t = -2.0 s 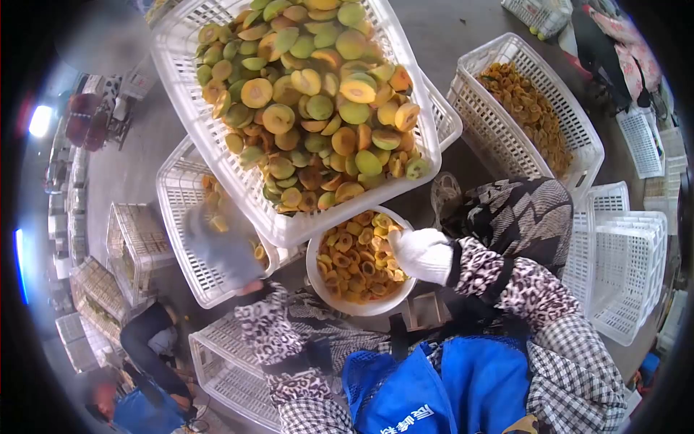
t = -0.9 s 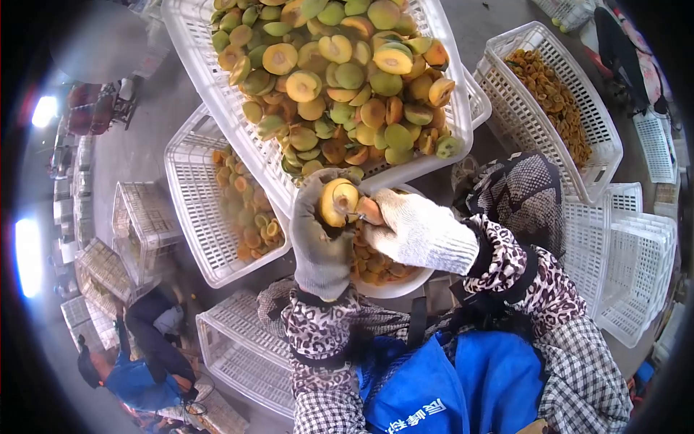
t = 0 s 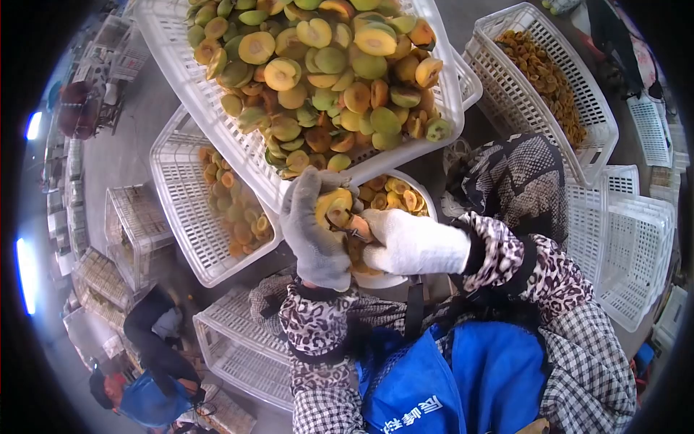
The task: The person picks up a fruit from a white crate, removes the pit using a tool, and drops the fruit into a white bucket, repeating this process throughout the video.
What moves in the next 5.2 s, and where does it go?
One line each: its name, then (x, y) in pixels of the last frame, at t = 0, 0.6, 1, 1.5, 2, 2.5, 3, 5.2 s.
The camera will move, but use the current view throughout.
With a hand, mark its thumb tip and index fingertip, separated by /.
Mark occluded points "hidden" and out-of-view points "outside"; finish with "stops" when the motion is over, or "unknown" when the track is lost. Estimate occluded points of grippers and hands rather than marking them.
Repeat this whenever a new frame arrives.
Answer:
wooden-handled pitting tool: (357, 226) (348, 241) (364, 257) (360, 238) (354, 210) (333, 225) (342, 226) hidden
yellow fruit half: (333, 208) (327, 216) (204, 234) hidden hidden hidden hidden hidden
yellow fruit half: hidden hidden hidden hidden (306, 198) (297, 216) (317, 217) hidden
left hand: (298, 176)/(330, 180) (299, 185)/(325, 190) (206, 204)/(184, 210) (297, 128)/(269, 111) (268, 193)/(294, 158) (293, 207)/(292, 184) (281, 185)/(319, 181) (293, 165)/(277, 151)
right hand: (365, 252)/(364, 256) (356, 276)/(362, 271) (377, 272)/(376, 256) (426, 218)/(429, 209) (361, 241)/(362, 214) (342, 252)/(346, 240) (350, 250)/(361, 237) (412, 229)/(408, 219)

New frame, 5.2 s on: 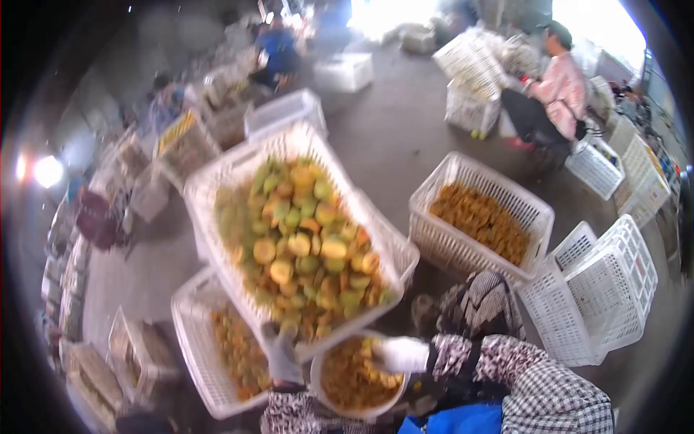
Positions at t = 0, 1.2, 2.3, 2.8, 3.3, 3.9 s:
wooden-handled pitting tool: hidden (324, 358) hidden (342, 348) (330, 348) (328, 357)
yellow-green fruit half: hidden hidden hidden (318, 327) (313, 340) (311, 347)
left hand: (293, 325)/(284, 317) (283, 329)/(308, 340) (356, 302)/(346, 286) (299, 323)/(314, 308) (301, 329)/(316, 328) (289, 328)/(315, 331)
right hand: (376, 361)/(373, 356) (332, 371)/(335, 369) (402, 361)/(403, 355) (348, 362)/(353, 350) (343, 362)/(345, 348) (334, 367)/(338, 370)

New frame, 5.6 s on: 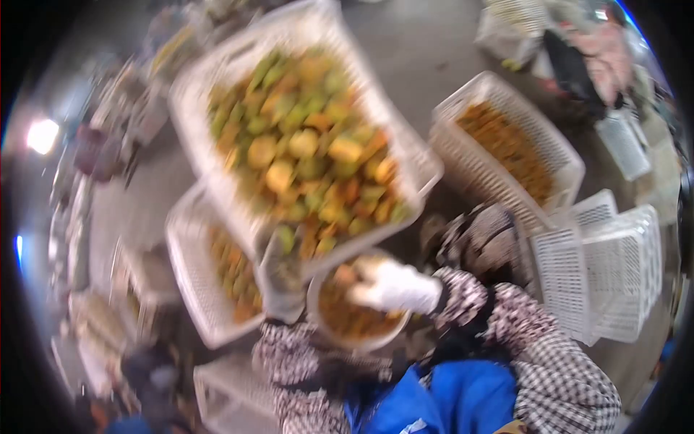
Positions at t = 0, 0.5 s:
wooden-handled pitting tool: (346, 275) (319, 274)
green fruit half: (285, 239) (291, 260)
left hand: (285, 239)/(285, 224) (270, 246)/(290, 240)
right hand: (363, 292)/(352, 279) (324, 292)/(335, 279)

